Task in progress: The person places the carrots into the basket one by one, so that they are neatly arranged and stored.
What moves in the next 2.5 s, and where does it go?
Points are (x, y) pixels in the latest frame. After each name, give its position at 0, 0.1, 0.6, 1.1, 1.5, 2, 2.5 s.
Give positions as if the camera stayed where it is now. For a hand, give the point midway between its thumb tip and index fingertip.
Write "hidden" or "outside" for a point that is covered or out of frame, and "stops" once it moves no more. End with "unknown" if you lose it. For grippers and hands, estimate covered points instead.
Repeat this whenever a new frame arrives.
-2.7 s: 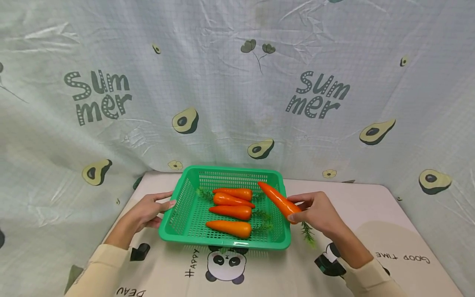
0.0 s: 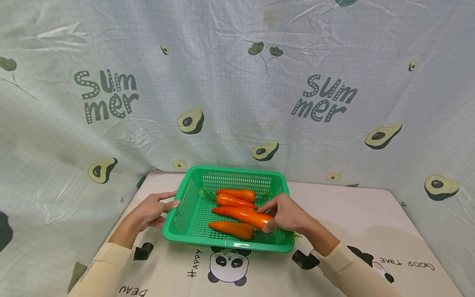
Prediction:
orange carrot with green leaves: (252, 219) (251, 220) (243, 223) (238, 230) (236, 235) stops
right hand: (257, 223) (256, 224) (250, 226) (245, 232) (243, 235) stops

